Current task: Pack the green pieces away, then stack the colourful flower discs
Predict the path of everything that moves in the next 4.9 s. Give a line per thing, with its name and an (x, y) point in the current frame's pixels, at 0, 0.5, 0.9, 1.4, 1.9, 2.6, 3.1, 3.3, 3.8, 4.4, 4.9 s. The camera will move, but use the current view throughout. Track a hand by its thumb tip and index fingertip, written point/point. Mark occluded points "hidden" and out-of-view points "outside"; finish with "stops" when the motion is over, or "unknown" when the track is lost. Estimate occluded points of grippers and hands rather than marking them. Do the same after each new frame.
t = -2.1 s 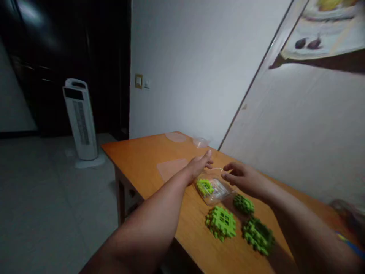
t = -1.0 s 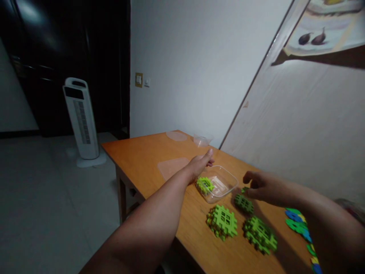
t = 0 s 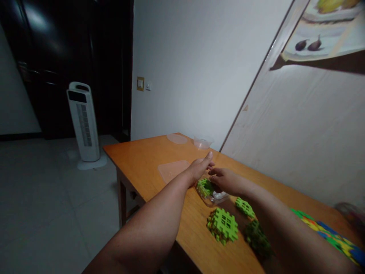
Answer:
green lattice piece: (244, 206) (244, 206) (243, 201) (210, 182) (206, 185) (206, 185) hidden hidden hidden hidden hidden
green lattice piece: hidden hidden hidden (244, 207) (244, 207) (246, 191) (208, 182) stops
green lattice piece: (225, 222) (225, 222) (225, 222) (225, 222) (225, 222) (225, 222) (225, 222) (225, 222) (225, 222) (226, 218) (220, 180)
right hand: (210, 180)/(207, 181) (246, 199)/(245, 195) (249, 207)/(243, 195) (210, 183)/(211, 177) (242, 186)/(244, 186) (247, 195)/(247, 186) (210, 180)/(214, 173) (211, 179)/(214, 177) (223, 193)/(222, 193) (234, 232)/(226, 214) (221, 185)/(220, 177)

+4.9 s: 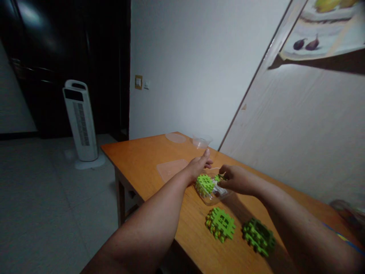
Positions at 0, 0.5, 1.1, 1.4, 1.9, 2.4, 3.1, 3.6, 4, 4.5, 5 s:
green lattice piece: (218, 179) (216, 186) (216, 186) (216, 186) hidden hidden hidden hidden hidden hidden hidden
green lattice piece: (222, 221) (222, 221) (228, 203) (221, 174) (215, 184) (215, 184) hidden hidden hidden hidden hidden
green lattice piece: hidden hidden hidden (220, 222) (220, 222) (222, 216) (214, 183) (214, 183) (214, 183) (214, 183) hidden
green lattice piece: hidden hidden hidden hidden hidden hidden (219, 222) (219, 221) (220, 222) (231, 201) (211, 182)
right hand: (220, 183)/(219, 176) (226, 188)/(231, 192) (235, 212)/(229, 201) (222, 179)/(223, 175) (226, 204)/(229, 203) (237, 225)/(228, 214) (225, 179)/(227, 179) (231, 237)/(228, 226) (233, 235)/(231, 225) (235, 211)/(235, 203) (221, 178)/(225, 176)

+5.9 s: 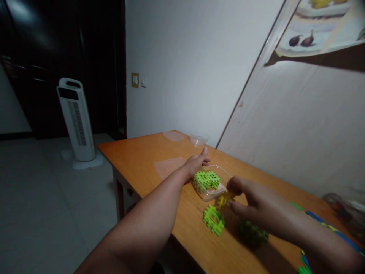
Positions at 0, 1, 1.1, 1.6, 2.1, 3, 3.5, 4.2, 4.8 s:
yellow lattice piece: (225, 199) (213, 177) (217, 179) stops
green toothed frame piece: (214, 218) (214, 218) (214, 218) (214, 218) (213, 217) (224, 173) (216, 178) (215, 178) (216, 175)
right hand: (232, 204)/(229, 196) (221, 175)/(221, 178) (220, 177)/(220, 180) (220, 203)/(221, 202) (216, 229)/(221, 222) (226, 174)/(232, 174) (217, 184)/(221, 176) (224, 183)/(218, 179) (218, 179)/(219, 180)

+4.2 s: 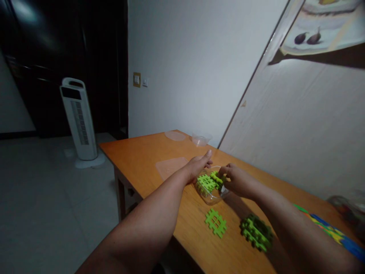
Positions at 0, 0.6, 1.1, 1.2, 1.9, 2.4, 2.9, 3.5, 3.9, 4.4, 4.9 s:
green lattice piece: (216, 223) (216, 223) (216, 223) (216, 223) (212, 220) (234, 198) (251, 200) (248, 176) (224, 180) (223, 180) (226, 179)
right hand: (226, 184)/(220, 179) (221, 180)/(222, 180) (223, 181)/(222, 176) (222, 180)/(223, 175) (216, 231)/(219, 220) (237, 193)/(232, 189) (256, 198)/(258, 198) (251, 182)/(250, 179) (230, 176)/(232, 176) (222, 180)/(226, 180) (252, 214)/(251, 206)

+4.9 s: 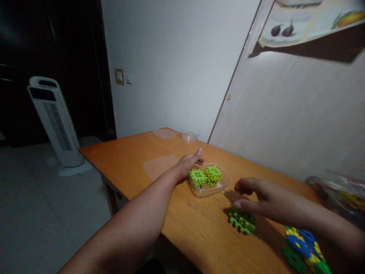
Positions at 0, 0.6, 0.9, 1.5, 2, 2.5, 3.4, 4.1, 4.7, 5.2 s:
green lattice piece: (242, 218) (243, 207) (230, 177) (213, 173) stops
green lattice piece: hidden hidden (243, 218) (243, 218) (240, 215) (239, 214) (208, 185) (203, 184) stops
right hand: (237, 203)/(237, 196) (250, 210)/(242, 199) (233, 181)/(228, 171) (218, 167)/(220, 164) (244, 219)/(239, 204) (251, 225)/(239, 213) (216, 190)/(210, 190) (210, 186)/(207, 191) (208, 183)/(207, 186) (214, 180)/(210, 183)

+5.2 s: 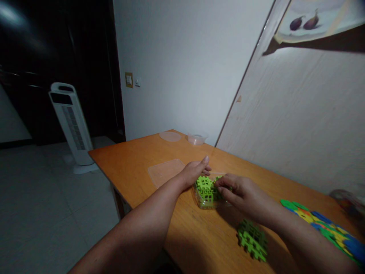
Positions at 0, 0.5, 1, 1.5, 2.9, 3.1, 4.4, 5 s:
green lattice piece: (253, 238) (250, 234) (260, 228) (258, 233) (220, 194) (220, 194) (220, 194) hidden
green toothed ring piece: hidden hidden (251, 237) (251, 237) (251, 237) (250, 236) (224, 183) (224, 183)
green toothed frame piece: hidden hidden hidden hidden hidden hidden (248, 235) (233, 196)
right hand: (222, 191)/(217, 194) (256, 245)/(249, 226) (261, 226)/(263, 233) (255, 231)/(256, 235) (262, 260)/(254, 239) (265, 255)/(257, 241) (256, 251)/(246, 226) (240, 206)/(228, 193)

